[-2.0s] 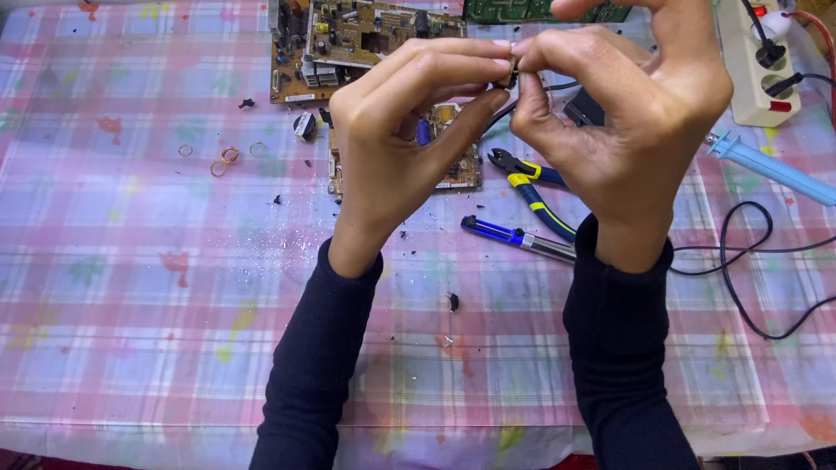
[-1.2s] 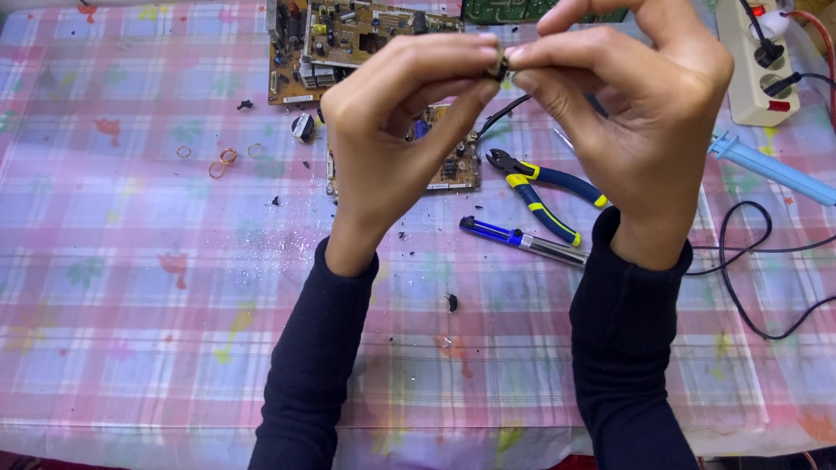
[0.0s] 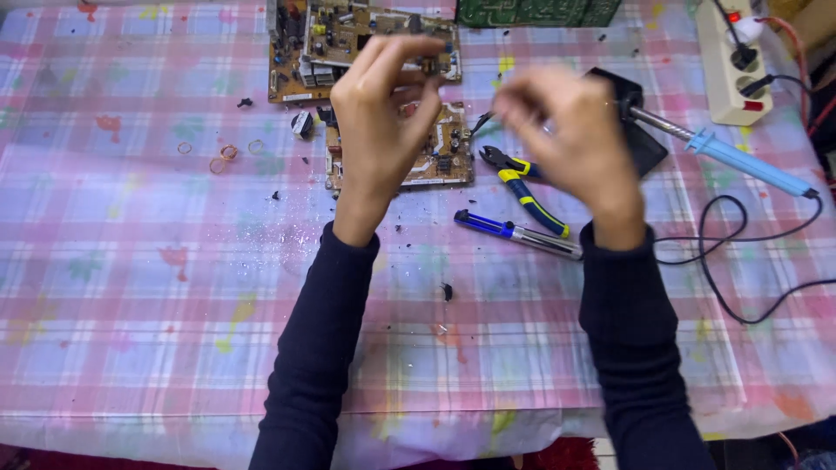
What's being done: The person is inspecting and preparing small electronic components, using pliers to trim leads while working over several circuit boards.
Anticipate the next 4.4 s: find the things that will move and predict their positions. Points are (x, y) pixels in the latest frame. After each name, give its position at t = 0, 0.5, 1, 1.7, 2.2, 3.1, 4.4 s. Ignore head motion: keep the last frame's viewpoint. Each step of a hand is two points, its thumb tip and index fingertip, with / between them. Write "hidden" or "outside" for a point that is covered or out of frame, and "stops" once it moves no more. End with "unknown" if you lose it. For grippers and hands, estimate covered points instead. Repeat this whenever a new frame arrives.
small black copper-wound coil: (434, 64) (417, 172) (422, 177) (416, 171) (414, 169) (430, 179) (431, 181)
blue and yellow cutting pliers: (521, 180) (540, 163) (544, 204) (469, 262) (464, 263) (470, 257) (477, 249)
left hand: (433, 75)/(444, 50) (415, 178)/(411, 159) (425, 189)/(410, 160) (418, 181)/(408, 157) (412, 179)/(406, 156) (427, 186)/(429, 161) (432, 191)/(422, 154)
right hand: (500, 103)/(500, 105) (519, 167)/(535, 165) (570, 186)/(551, 199) (473, 239)/(466, 261) (487, 230)/(440, 256) (527, 230)/(457, 260) (494, 245)/(477, 215)

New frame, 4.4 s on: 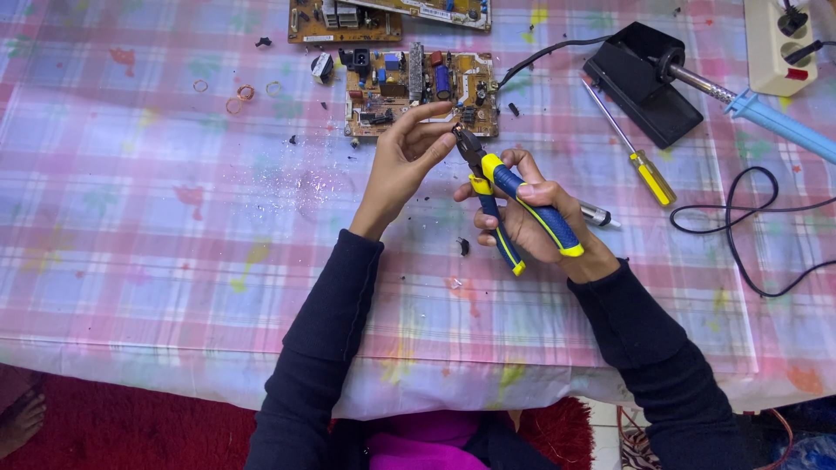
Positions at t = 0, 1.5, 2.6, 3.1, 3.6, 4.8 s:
small black copper-wound coil: (458, 127) (478, 60) (481, 98) (474, 105) (472, 106) (463, 64)
blue and yellow cutting pliers: (506, 193) (497, 138) (495, 159) (488, 163) (486, 163) (492, 137)
left hand: (458, 138)/(449, 100) (533, 179)/(486, 118) (537, 188)/(492, 154) (531, 182)/(483, 157) (538, 192)/(491, 160) (455, 72)/(463, 48)
right hand: (521, 193)/(503, 165) (487, 178)/(483, 168) (481, 186)/(483, 191) (473, 182)/(477, 189) (474, 182)/(478, 182) (498, 165)/(491, 173)

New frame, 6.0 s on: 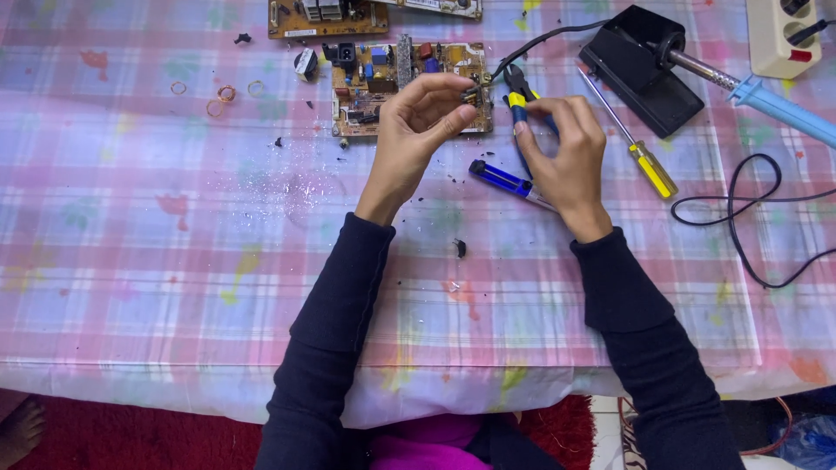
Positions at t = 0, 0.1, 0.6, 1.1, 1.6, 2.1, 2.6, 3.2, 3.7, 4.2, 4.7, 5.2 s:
small black copper-wound coil: (474, 94) (484, 99) (506, 121) (502, 120) (507, 121) (501, 115) (506, 120) (503, 120) (444, 76) (443, 79) (447, 72) (454, 77)
blue and yellow cutting pliers: (528, 115) (531, 100) (531, 100) (531, 100) (531, 100) (531, 100) (531, 100) (531, 100) (530, 107) (586, 75) (532, 111) (504, 138)
left hand: (474, 114)/(469, 89) (486, 118)/(481, 93) (506, 137)/(505, 114) (501, 131)/(503, 113) (501, 127)/(502, 115) (498, 114)/(494, 112) (504, 127)/(501, 115) (504, 129)/(497, 122) (440, 89)/(436, 64) (431, 83)/(437, 67) (441, 88)/(446, 67) (448, 90)/(444, 71)
right hand: (522, 122)/(530, 111) (519, 123)/(516, 116) (516, 128)/(516, 124) (514, 129)/(510, 122) (518, 127)/(513, 124) (518, 118)/(520, 113) (510, 125)/(515, 119) (508, 121)/(509, 124) (522, 121)/(543, 129) (607, 104)/(601, 98) (568, 135)/(530, 118) (522, 173)/(497, 154)

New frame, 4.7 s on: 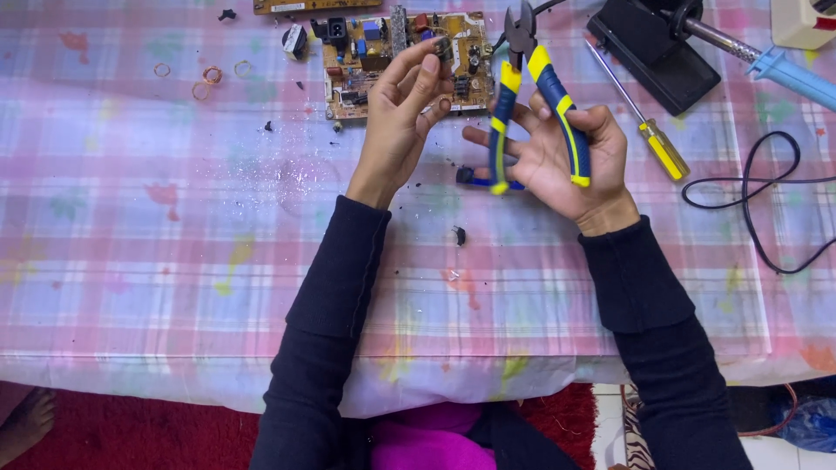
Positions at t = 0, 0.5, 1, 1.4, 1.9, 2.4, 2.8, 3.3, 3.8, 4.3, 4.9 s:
small black copper-wound coil: (441, 50) (448, 55) (451, 62) (450, 58) (461, 60) outside (465, 13) (495, 54) hidden hidden hidden
blue and yellow cutting pliers: (533, 91) (502, 121) (501, 130) (501, 125) (495, 129) (490, 73) (501, 93) (520, 121) (499, 121) stops
blue and silver desoldering pump: (509, 181) (562, 171) stops
left hand: (435, 67)/(440, 43) (442, 70)/(438, 49) (445, 71)/(441, 56) (452, 76)/(442, 46) (490, 98)/(497, 106) (499, 116)/(467, 61) (551, 140)/(494, 87) (572, 148)/(509, 124) (561, 140)/(504, 123) (551, 142)/(496, 124) (553, 145)/(498, 122)
right hand: (572, 117)/(531, 99) (522, 160)/(496, 139) (515, 165)/(489, 142) (512, 156)/(480, 127) (496, 149)/(514, 102) (491, 125)/(458, 88) (504, 154)/(518, 146) (490, 160)/(496, 177) (486, 147)/(498, 166) (490, 156)/(497, 172) (489, 151)/(500, 164)

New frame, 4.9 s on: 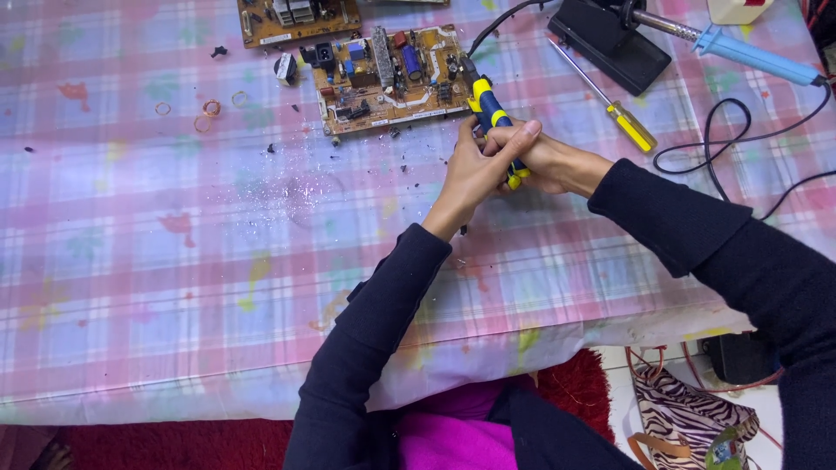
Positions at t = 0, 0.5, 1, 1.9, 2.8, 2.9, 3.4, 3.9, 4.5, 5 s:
small black copper-wound coil: hidden hidden hidden (449, 105) (453, 104) (452, 104) (422, 95) (448, 105) (457, 112) (451, 112)
blue and yellow cutting pliers: (490, 112) (525, 75) (534, 86) (554, 90) stops
left hand: (537, 127)/(483, 117) (354, 5)/(343, 10) (360, 26)/(326, 20) (453, 113)/(444, 96) (442, 110)/(439, 108) (439, 108)/(437, 105) (414, 101)/(410, 103) (438, 111)/(438, 111) (448, 115)/(445, 118) (428, 112)/(427, 114)
right hand: (479, 144)/(490, 155) (519, 112)/(531, 71) (504, 114)/(529, 86) (451, 111)/(449, 89) (458, 104)/(459, 93) (459, 104)/(458, 94) (483, 84)/(482, 75) (458, 113)/(460, 98) (454, 123)/(460, 98) (455, 118)/(460, 106)

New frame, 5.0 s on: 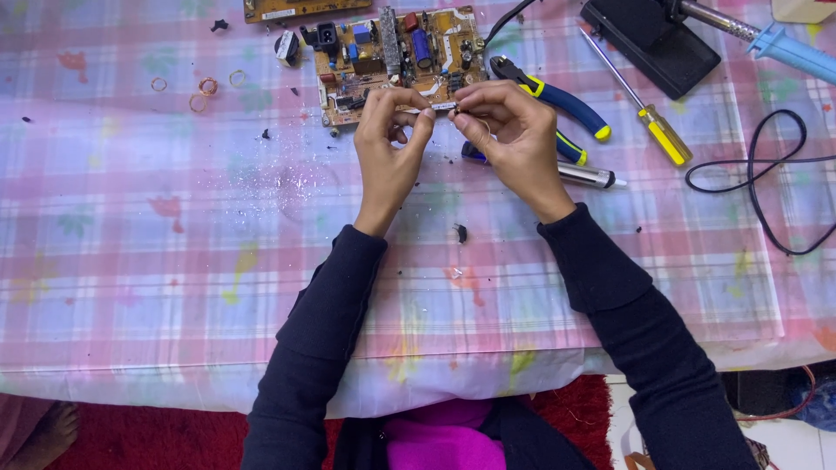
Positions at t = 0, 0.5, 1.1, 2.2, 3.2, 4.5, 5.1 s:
small black copper-wound coil: (452, 112) (471, 102) (457, 128) (448, 108) (456, 126) (468, 137) (463, 139)
left hand: (427, 109)/(425, 112) (448, 137)/(450, 135) (401, 106)/(405, 104) (450, 117)/(446, 98) (458, 136)/(446, 97) (475, 149)/(477, 128) (468, 147)/(464, 107)
right hand: (455, 119)/(462, 106) (476, 101)/(480, 90) (451, 123)/(465, 112) (465, 107)/(458, 100) (474, 97)/(472, 95) (485, 86)/(484, 90) (497, 83)/(494, 83)

